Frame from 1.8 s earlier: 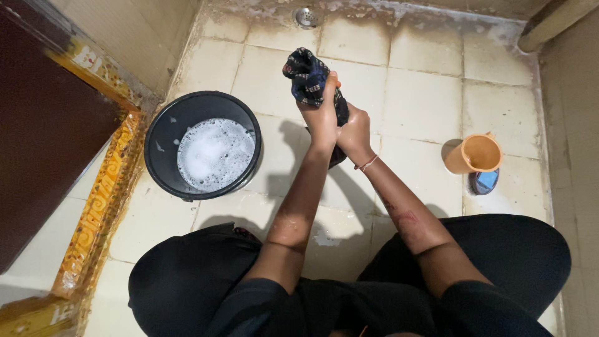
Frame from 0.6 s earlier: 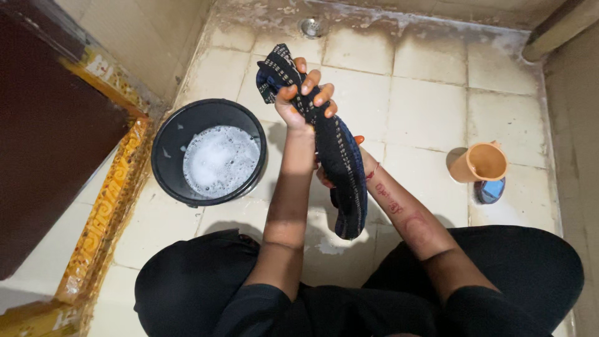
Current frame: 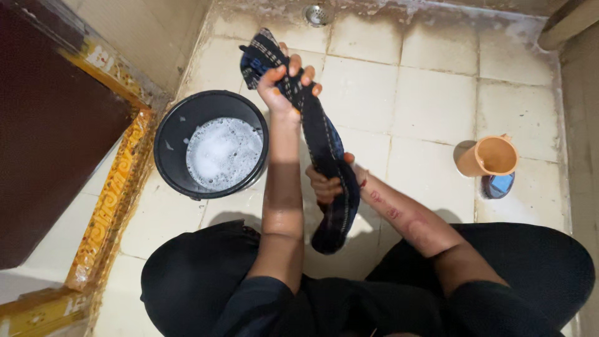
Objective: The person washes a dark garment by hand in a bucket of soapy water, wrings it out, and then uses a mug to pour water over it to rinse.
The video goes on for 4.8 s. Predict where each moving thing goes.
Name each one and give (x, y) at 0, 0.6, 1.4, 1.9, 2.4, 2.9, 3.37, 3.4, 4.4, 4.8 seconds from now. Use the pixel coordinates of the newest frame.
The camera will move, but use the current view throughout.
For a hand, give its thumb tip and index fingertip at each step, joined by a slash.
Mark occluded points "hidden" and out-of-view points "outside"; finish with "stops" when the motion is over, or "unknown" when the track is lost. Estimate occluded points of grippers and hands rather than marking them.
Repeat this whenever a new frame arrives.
dark patterned garment: (316, 131) (314, 99) (292, 102) (336, 114) (300, 113) (353, 96) (356, 85) (355, 85) (313, 117) (328, 112)
left hand: (279, 71)/(283, 57) (287, 73)/(285, 77) (231, 58)/(246, 58) (274, 50)/(286, 49) (217, 67)/(231, 66) (288, 100)/(287, 105) (352, 126)/(367, 130) (356, 127)/(370, 131) (309, 110)/(317, 107) (301, 113)/(316, 107)
right hand: (354, 155)/(325, 180) (334, 124)/(343, 114) (325, 135)/(318, 123) (329, 135)/(313, 137) (347, 175)/(330, 165) (386, 70)/(387, 69) (372, 37)/(370, 33) (375, 35)/(371, 31) (329, 145)/(332, 144) (346, 118)/(344, 111)

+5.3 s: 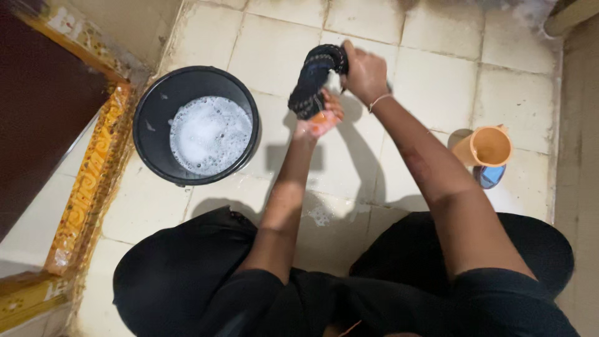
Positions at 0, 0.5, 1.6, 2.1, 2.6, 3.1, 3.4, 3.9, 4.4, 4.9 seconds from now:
dark patterned garment: (318, 67) (323, 82) (343, 82) (321, 76) (342, 102) (362, 109) (390, 100) (397, 108) (312, 135) (382, 100)
left hand: (310, 91)/(324, 95) (316, 71)/(343, 65) (335, 65)/(335, 67) (318, 80)/(323, 78) (343, 99)/(353, 95) (343, 99)/(348, 89) (363, 124)/(370, 113) (351, 122)/(382, 122) (268, 60)/(268, 70) (376, 137)/(375, 133)
right hand: (344, 71)/(346, 44) (314, 112)/(312, 94) (350, 107)/(342, 109) (343, 116)/(343, 62) (339, 102)/(362, 68) (368, 76)/(374, 55) (411, 53)/(422, 36) (337, 52)/(338, 47) (364, 169)/(362, 170) (393, 65)/(385, 62)

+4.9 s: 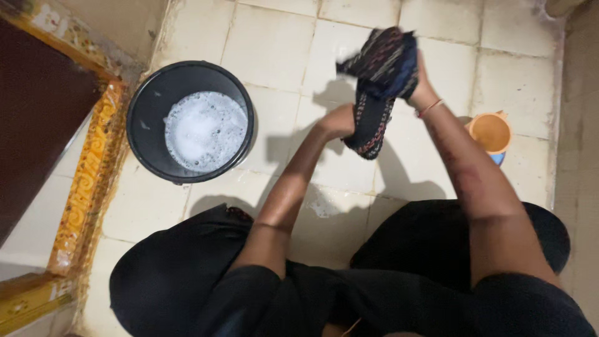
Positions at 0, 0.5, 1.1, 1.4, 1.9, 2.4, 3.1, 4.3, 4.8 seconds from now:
dark patterned garment: (378, 86) (369, 89) (383, 65) (387, 92) (380, 88) (340, 69) (419, 101) (377, 90) (403, 96)
left hand: (371, 125)/(370, 121) (369, 142)/(369, 142) (340, 111)/(337, 57) (367, 136)/(378, 40) (362, 115)/(369, 96) (351, 85)/(341, 51) (362, 108)/(367, 70) (386, 53)/(374, 51) (323, 42)/(369, 35)
right hand: (390, 49)/(381, 45) (403, 57)/(387, 46) (396, 40)/(390, 37) (385, 92)/(383, 89) (416, 44)/(417, 31) (411, 33)/(377, 64) (461, 33)/(423, 42) (367, 118)/(386, 95) (392, 113)/(378, 97)

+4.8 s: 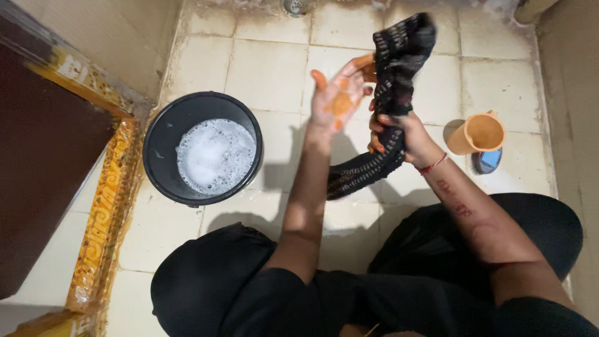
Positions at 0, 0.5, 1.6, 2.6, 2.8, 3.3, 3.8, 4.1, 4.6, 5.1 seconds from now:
dark patterned garment: (393, 108) (360, 147) (364, 102) (363, 129) (362, 128) (374, 123) (381, 107) (389, 97) (387, 95) (350, 107)
left hand: (317, 70)/(355, 61) (339, 115)/(346, 69) (351, 66)/(337, 63) (341, 77)/(342, 68) (357, 76)/(352, 72) (384, 84)/(371, 67) (379, 80)/(362, 63) (380, 74)/(364, 58) (368, 64)/(353, 55) (347, 76)/(361, 62)
right hand: (386, 123)/(371, 112) (370, 149)/(349, 149) (356, 122)/(374, 105) (370, 161)/(351, 155) (355, 170)/(348, 164) (353, 146)/(359, 137) (365, 122)/(381, 118) (381, 110)/(392, 99) (377, 114)/(390, 106) (374, 134)/(371, 109)

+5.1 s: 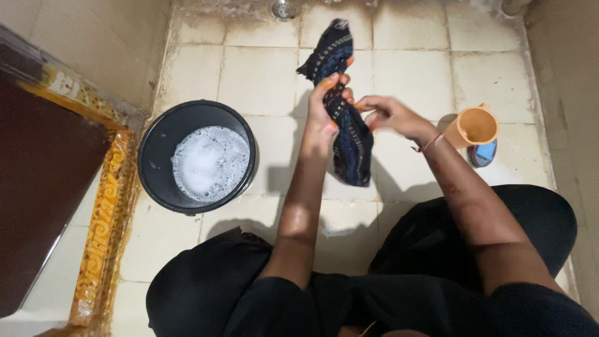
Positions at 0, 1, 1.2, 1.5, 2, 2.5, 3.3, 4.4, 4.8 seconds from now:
dark patterned garment: (341, 108) (339, 84) (347, 91) (361, 118) (335, 114) (343, 129) (339, 124) (343, 102) (392, 75)
left hand: (335, 77)/(349, 63) (346, 67)/(344, 70) (314, 65)/(338, 57) (314, 109)/(358, 59) (348, 121)/(351, 103) (374, 98)/(366, 91) (316, 89)/(319, 73) (333, 73)/(338, 80) (369, 115)/(350, 60)
right hand: (365, 134)/(362, 109) (360, 119)/(367, 104) (358, 121)/(363, 105) (367, 150)/(356, 139) (352, 133)/(344, 100) (354, 113)/(352, 114) (368, 125)/(347, 112) (360, 126)/(363, 109) (397, 94)/(400, 71)

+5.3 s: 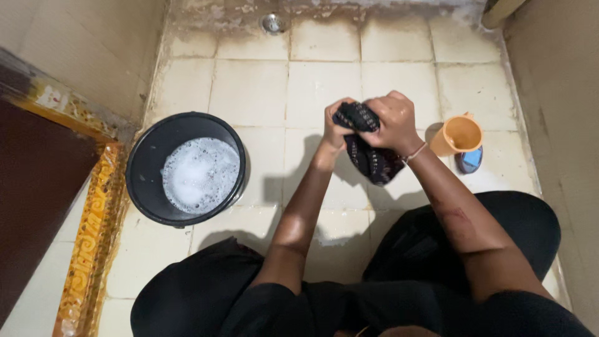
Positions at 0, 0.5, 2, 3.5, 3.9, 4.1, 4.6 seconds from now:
dark patterned garment: (365, 139) (344, 140) stops
black plastic bucket: (186, 168) (186, 168) (258, 150) (248, 167) stops
orange plastic mug: (458, 136) (458, 136) (269, 118) (337, 111) (349, 141) (359, 139) (389, 164)
left hand: (359, 128)/(357, 109) (318, 111)/(298, 98) (313, 160)/(309, 150) (253, 187)/(244, 186) (306, 134)/(305, 133) (323, 164)/(320, 157) (318, 187)/(312, 169)
right hand: (358, 123)/(365, 109) (378, 106)/(401, 88) (284, 129)/(279, 118) (360, 103)/(348, 108) (363, 129)/(354, 133) (371, 132)/(372, 134) (387, 155)/(384, 159)

